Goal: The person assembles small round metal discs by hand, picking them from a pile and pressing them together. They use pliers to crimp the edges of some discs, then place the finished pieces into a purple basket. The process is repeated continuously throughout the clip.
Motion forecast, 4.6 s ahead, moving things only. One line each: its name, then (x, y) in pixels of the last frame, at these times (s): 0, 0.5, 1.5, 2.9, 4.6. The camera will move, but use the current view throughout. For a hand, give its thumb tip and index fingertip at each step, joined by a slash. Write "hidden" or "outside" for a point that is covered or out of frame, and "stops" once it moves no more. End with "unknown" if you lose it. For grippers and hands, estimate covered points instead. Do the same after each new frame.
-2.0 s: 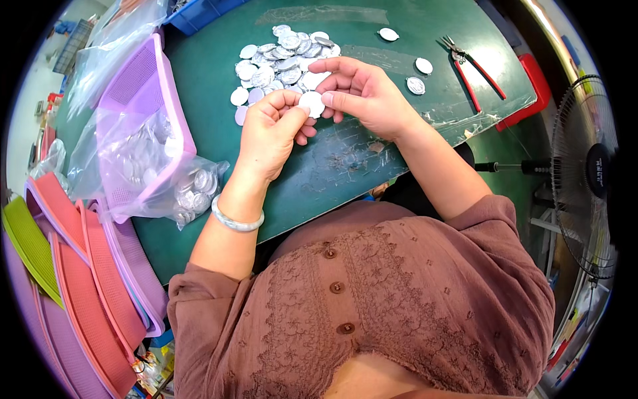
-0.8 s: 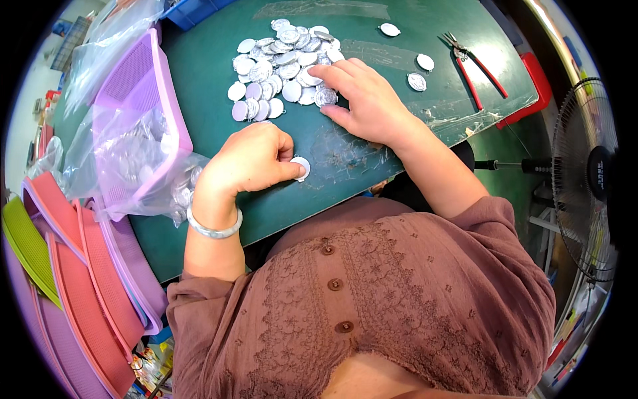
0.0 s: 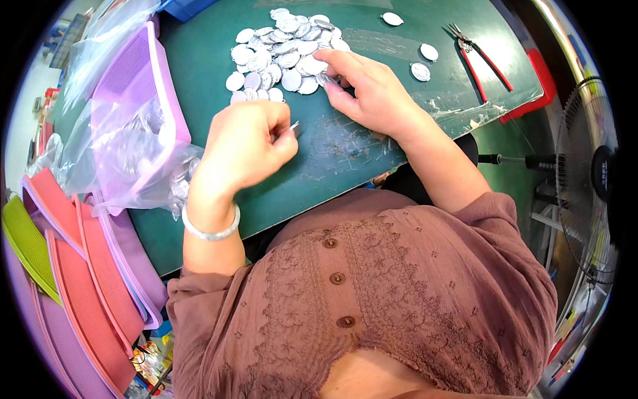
round silver disc: (294, 126) (293, 159) (282, 176) stops
round silver disc: (328, 80) (332, 75) (311, 90) (288, 111) (306, 122)
round silver disc: hidden hidden hidden (300, 81) (315, 92)
left hand: (288, 135)/(276, 136) (290, 144)/(285, 139) (306, 90)/(307, 83) (292, 82)/(296, 83) (307, 95)/(317, 95)
right hand: (332, 87)/(321, 58) (343, 66)/(333, 46) (325, 88)/(313, 62) (316, 89)/(300, 43) (325, 80)/(305, 53)

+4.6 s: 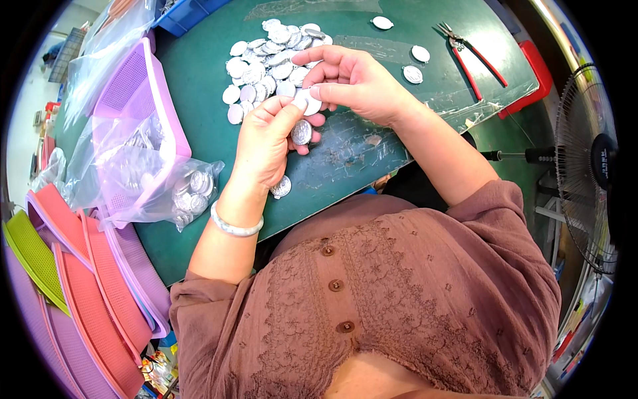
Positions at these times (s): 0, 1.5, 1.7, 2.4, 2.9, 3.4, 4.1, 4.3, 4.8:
red-handled pliers: (465, 55) (465, 55) (465, 55) (465, 55) (459, 50) (478, 51) (364, 110) stops
left hand: (300, 105)/(311, 105) (285, 95)/(307, 93) (280, 94)/(307, 91) (290, 94)/(308, 99) (301, 103)/(309, 96) (305, 102)/(307, 102) stops
right hand: (317, 90)/(296, 64) (314, 98)/(296, 61) (312, 105)/(292, 66) (331, 76)/(324, 40) (452, 72)/(473, 43) (477, 55)/(481, 54) (381, 133)/(385, 105) (381, 131)/(385, 106) (377, 131)/(381, 108)

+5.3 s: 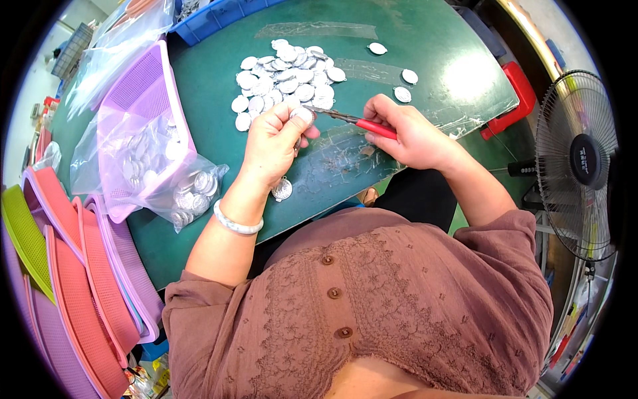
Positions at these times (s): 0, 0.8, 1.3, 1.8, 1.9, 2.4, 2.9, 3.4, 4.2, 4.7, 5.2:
red-handled pliers: (359, 122) (387, 98) (444, 75) (446, 81) stops
round silver disc: hidden (296, 137) (307, 127) (309, 124) (308, 123) (290, 138) (299, 147) (298, 144) (300, 140) hidden hidden
round silver disc: (302, 118) (296, 111) (302, 110) (299, 107) (298, 108) (283, 131) hidden hidden (291, 131) hidden hidden
round silver disc: hidden hidden hidden hidden (324, 99) (321, 104) (321, 116) (316, 112) (305, 114) (300, 132) hidden
left hand: (309, 111)/(312, 120) (299, 107)/(309, 105) (284, 99)/(309, 99) (271, 95)/(306, 93) (273, 96)/(305, 92) (284, 103)/(297, 109) (310, 117)/(311, 116) (306, 116)/(308, 114) (291, 101)/(315, 106) (301, 114)/(307, 114) (306, 113)/(310, 112)
right hand: (371, 137)/(372, 120) (387, 115)/(390, 89) (438, 84)/(453, 65) (333, 108)/(336, 77) (328, 111)/(331, 79) (334, 105)/(325, 81) (331, 102)/(318, 75) (333, 110)/(322, 81) (335, 95)/(326, 65) (325, 105)/(322, 73) (326, 99)/(322, 82)

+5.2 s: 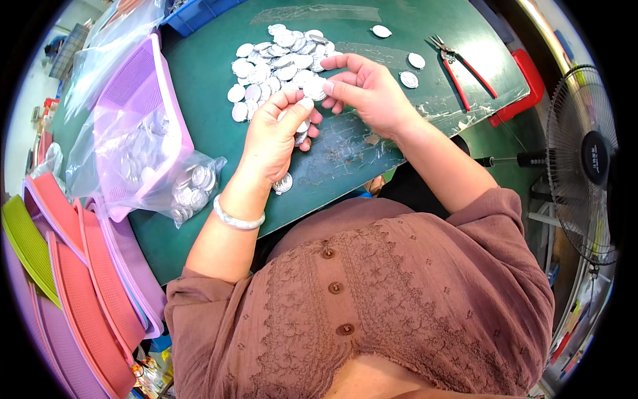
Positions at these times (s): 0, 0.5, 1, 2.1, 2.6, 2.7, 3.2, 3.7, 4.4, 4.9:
round silver disc: (316, 89) (319, 106) (309, 103) hidden hidden hidden hidden hidden hidden hidden
round silver disc: hidden hidden hidden hidden (277, 75) (277, 76) (277, 79) (276, 83) (259, 99) hidden
handful of silver discs: (301, 131) (297, 129) (299, 123) (287, 123) (274, 115) (271, 114) (270, 114) (266, 110) (258, 114) (264, 118)
left hand: (306, 100)/(310, 100) (303, 99)/(309, 104) (292, 92)/(315, 95) (290, 101)/(299, 92) (267, 83)/(275, 86) (266, 82)/(275, 85) (264, 82)/(277, 81) (270, 92)/(268, 69) (248, 81)/(262, 84) (262, 90)/(266, 81)
right hand: (326, 86)/(322, 68) (330, 98)/(322, 73) (329, 105)/(322, 67) (292, 53)/(278, 37) (290, 65)/(277, 54) (290, 66)/(277, 56) (293, 73)/(276, 54) (296, 80)/(269, 47) (304, 81)/(278, 55) (303, 79)/(276, 45)

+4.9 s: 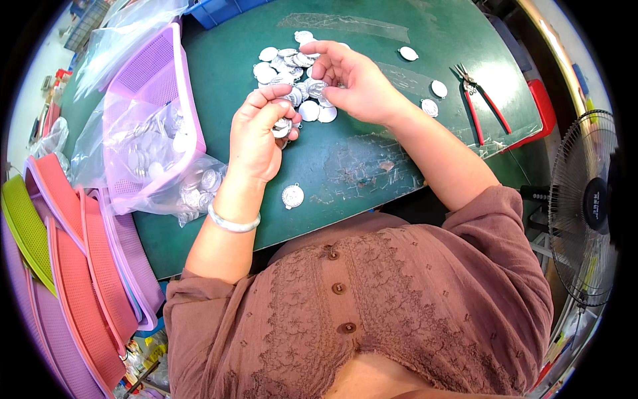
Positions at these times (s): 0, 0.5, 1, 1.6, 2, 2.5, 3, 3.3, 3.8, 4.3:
round silver disc: (317, 89) (309, 90) (301, 96) (292, 106) hidden hidden hidden hidden hidden hidden
handful of silver discs: (282, 129) (291, 133) (290, 126) (289, 130) (282, 127) (287, 130) (285, 128) (284, 129) (295, 134) (293, 132)
left hand: (284, 101)/(289, 91) (295, 100)/(300, 99) (288, 99)/(300, 91) (286, 94)/(294, 101) (281, 100)/(287, 96) (288, 104)/(294, 97) (283, 97)/(292, 96) (283, 97)/(291, 95) (295, 99)/(301, 97) (294, 100)/(300, 98)
right hand: (326, 94)/(303, 55) (317, 95)/(305, 48) (321, 97)/(298, 49) (330, 78)/(310, 54) (326, 90)/(302, 63) (320, 94)/(294, 65) (315, 99)/(289, 69) (321, 97)/(296, 63) (321, 103)/(298, 50) (319, 92)/(302, 51)

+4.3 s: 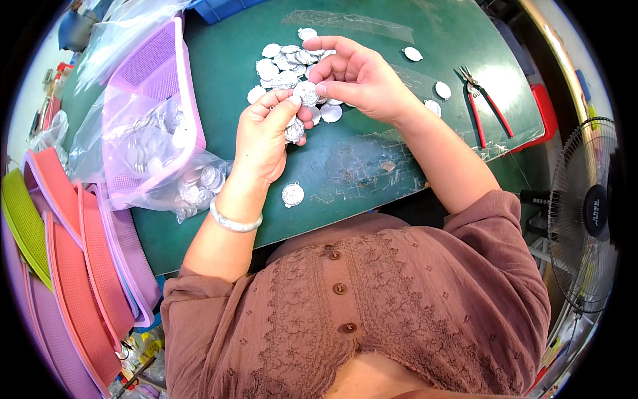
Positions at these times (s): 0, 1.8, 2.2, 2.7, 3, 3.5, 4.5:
handful of silver discs: (294, 130) (280, 126) (54, 127) (90, 128) hidden hidden hidden
round silver disc: hidden hidden hidden hidden (342, 79) (326, 70) (308, 85)
left hand: (296, 97)/(302, 95) (274, 89)/(284, 94) (55, 98)/(57, 99) (97, 107)/(104, 111) (115, 23)/(124, 18) (304, 78)/(310, 72) (301, 87)/(298, 69)
right hand: (322, 90)/(305, 48) (338, 83)/(319, 60) (336, 84)/(316, 60) (341, 74)/(316, 55) (350, 74)/(327, 52) (337, 63)/(325, 39) (324, 88)/(308, 49)

